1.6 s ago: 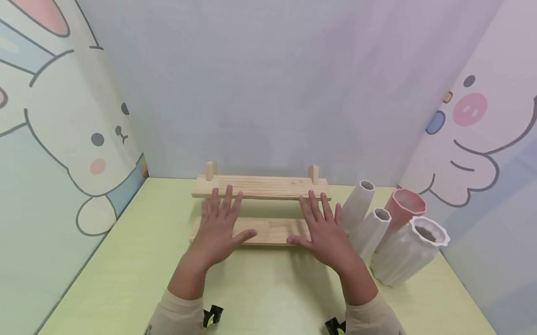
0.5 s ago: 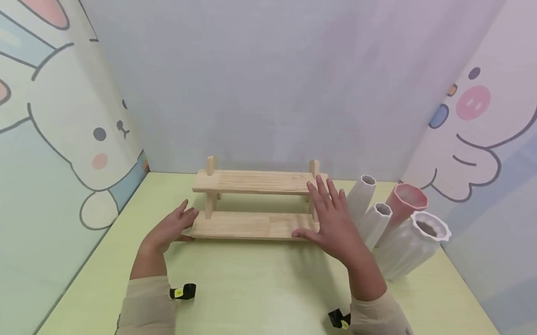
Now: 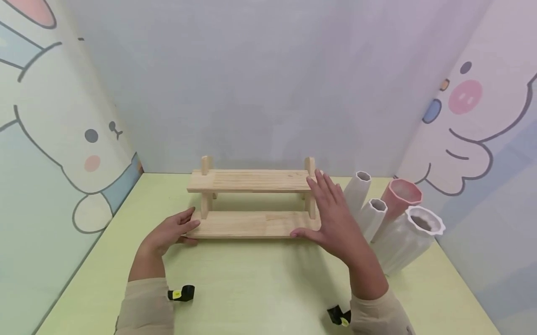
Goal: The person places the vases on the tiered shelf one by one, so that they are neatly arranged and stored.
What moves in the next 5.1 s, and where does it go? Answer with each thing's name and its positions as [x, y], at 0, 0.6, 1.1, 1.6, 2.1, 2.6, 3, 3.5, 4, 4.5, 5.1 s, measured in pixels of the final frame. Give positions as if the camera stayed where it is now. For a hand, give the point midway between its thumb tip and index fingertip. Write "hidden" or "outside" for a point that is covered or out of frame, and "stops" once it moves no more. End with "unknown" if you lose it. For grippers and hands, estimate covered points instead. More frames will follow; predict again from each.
large white ribbed vase: [406, 241] [406, 241] [406, 241] [406, 241] [397, 242] [396, 243] [395, 243] [396, 243] [393, 244] [367, 241] [350, 236]
right hand: [302, 208] [357, 194] [415, 193] [437, 208] [424, 217] [423, 217] [425, 221] [429, 218] [425, 218] [399, 214] [382, 210]

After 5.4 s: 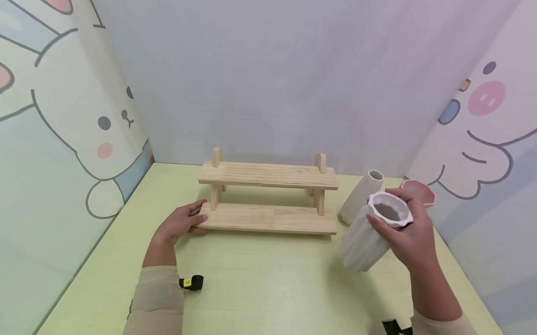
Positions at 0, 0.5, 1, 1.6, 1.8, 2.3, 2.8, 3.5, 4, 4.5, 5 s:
large white ribbed vase: [372, 234] [355, 226] [337, 216] [324, 205] [320, 203] [310, 199] [297, 197] [281, 195] [271, 193] [262, 193] [251, 192]
right hand: [384, 207] [365, 198] [344, 188] [330, 176] [325, 174] [313, 170] [298, 169] [280, 167] [268, 166] [255, 165] [243, 164]

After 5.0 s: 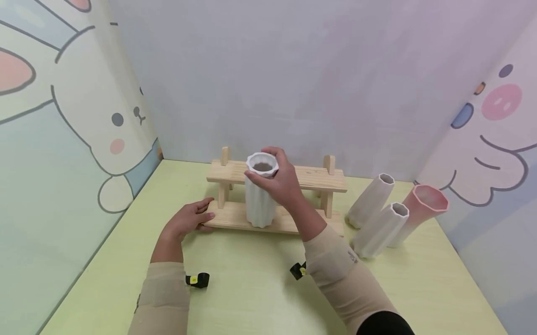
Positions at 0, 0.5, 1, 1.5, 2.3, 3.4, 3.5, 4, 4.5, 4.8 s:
large white ribbed vase: [261, 192] [247, 189] [237, 189] stops
right hand: [254, 163] [237, 161] [226, 161] [225, 163] [226, 161] [237, 157] [244, 157] [280, 178] [316, 195] [334, 196]

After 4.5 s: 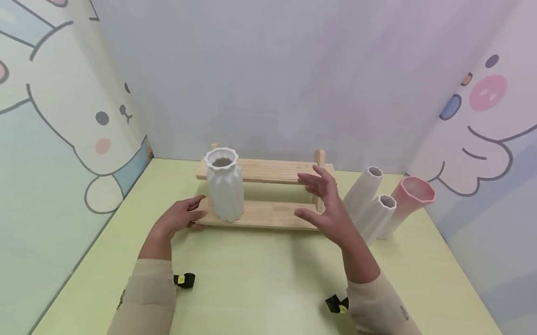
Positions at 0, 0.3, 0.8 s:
right hand: [304, 191] [321, 191] [388, 182]

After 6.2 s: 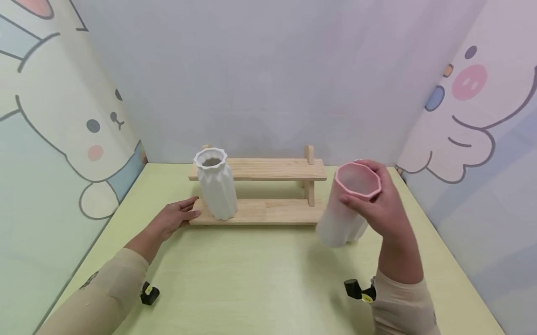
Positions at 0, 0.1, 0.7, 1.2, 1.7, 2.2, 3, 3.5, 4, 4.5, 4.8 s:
pink and white vase: [345, 205] [334, 204] [308, 191] [304, 186] stops
slim white vase: [358, 230] [358, 230] [358, 230] [358, 230] [358, 230] [358, 230] [358, 230] [358, 230] [358, 230] [357, 214] [357, 213]
right hand: [351, 180] [340, 180] [309, 172] [306, 163] [302, 162] [303, 162] [318, 155] [370, 156] [373, 181] [362, 191] [362, 192]

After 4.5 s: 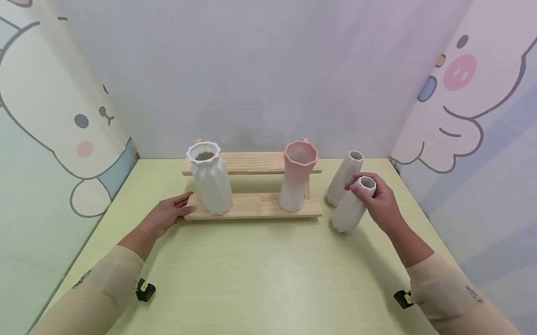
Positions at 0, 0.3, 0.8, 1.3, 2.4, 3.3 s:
slim white vase: [352, 206] [352, 206] [352, 206] [347, 199] [296, 198] [259, 157]
right hand: [357, 183] [356, 184] [356, 183] [351, 176] [290, 172] [247, 122]

